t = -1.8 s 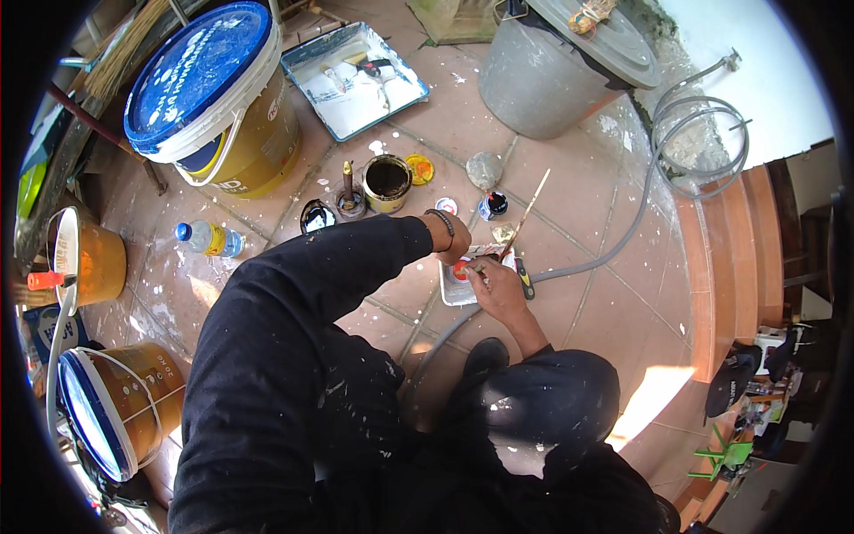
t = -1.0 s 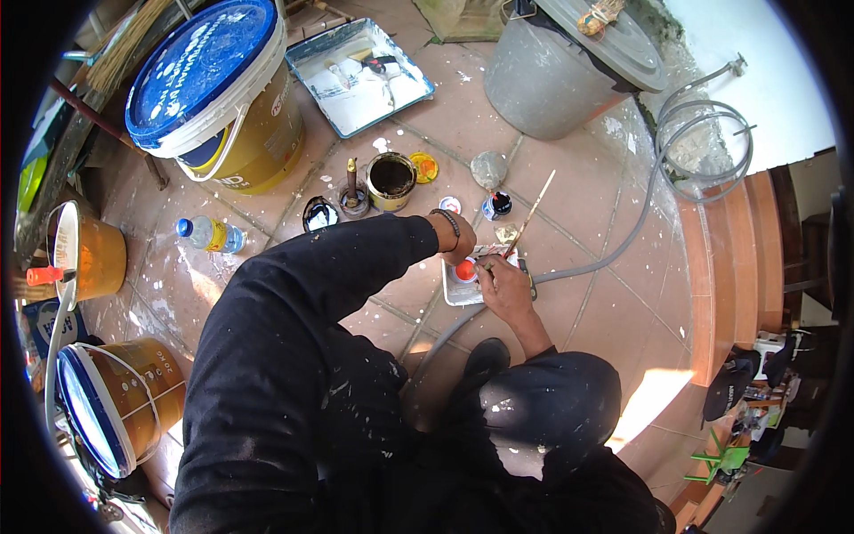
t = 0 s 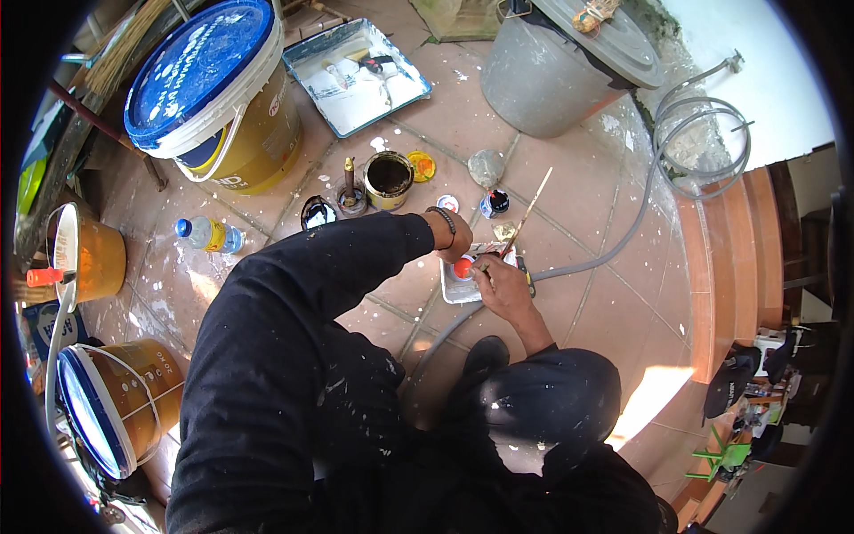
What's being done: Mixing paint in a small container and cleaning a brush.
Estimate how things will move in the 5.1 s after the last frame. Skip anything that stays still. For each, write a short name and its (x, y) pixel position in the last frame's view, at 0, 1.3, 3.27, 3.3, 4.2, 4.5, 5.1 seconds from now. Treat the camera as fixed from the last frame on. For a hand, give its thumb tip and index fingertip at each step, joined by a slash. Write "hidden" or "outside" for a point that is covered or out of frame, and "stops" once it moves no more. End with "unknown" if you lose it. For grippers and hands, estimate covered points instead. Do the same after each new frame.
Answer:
right hand: (474, 274)/(473, 268) (473, 274)/(474, 269) (475, 272)/(475, 267) (475, 272)/(475, 266) (486, 261)/(487, 258) (474, 270)/(474, 267) (487, 260)/(489, 259)

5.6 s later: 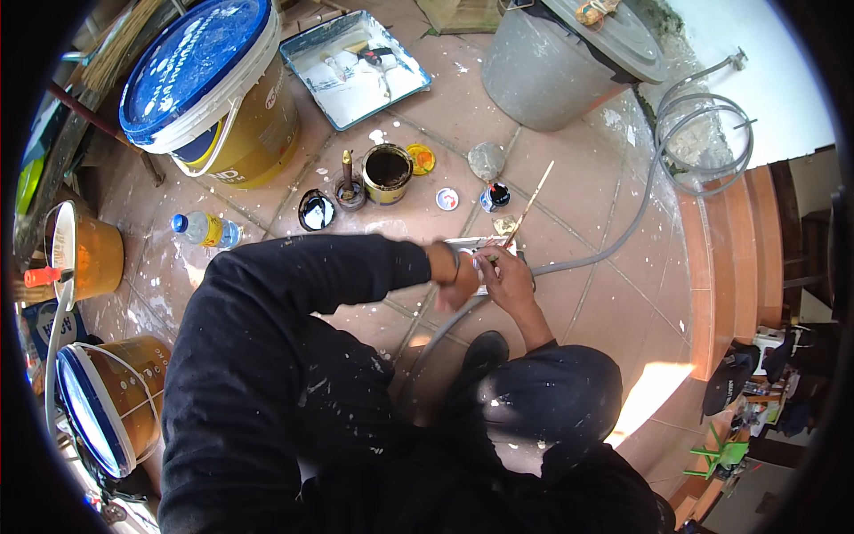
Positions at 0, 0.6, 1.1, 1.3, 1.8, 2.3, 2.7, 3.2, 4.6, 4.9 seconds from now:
left hand: (446, 312)/(439, 296) (388, 330)/(388, 327) (402, 319)/(436, 284) (403, 318)/(440, 281) (404, 298)/(431, 271) (406, 299)/(406, 290) stops

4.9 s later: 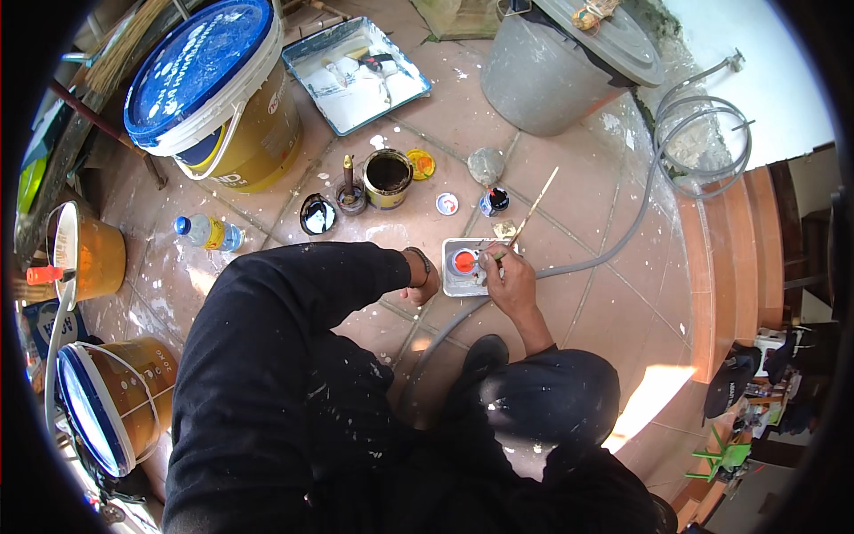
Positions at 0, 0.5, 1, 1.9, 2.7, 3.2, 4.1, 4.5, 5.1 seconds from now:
right hand: (488, 256)/(489, 257) (499, 252)/(499, 253) (481, 259)/(483, 258) (479, 260)/(482, 260) (480, 260)/(481, 256) (480, 263)/(481, 257) (476, 266)/(478, 260) stops

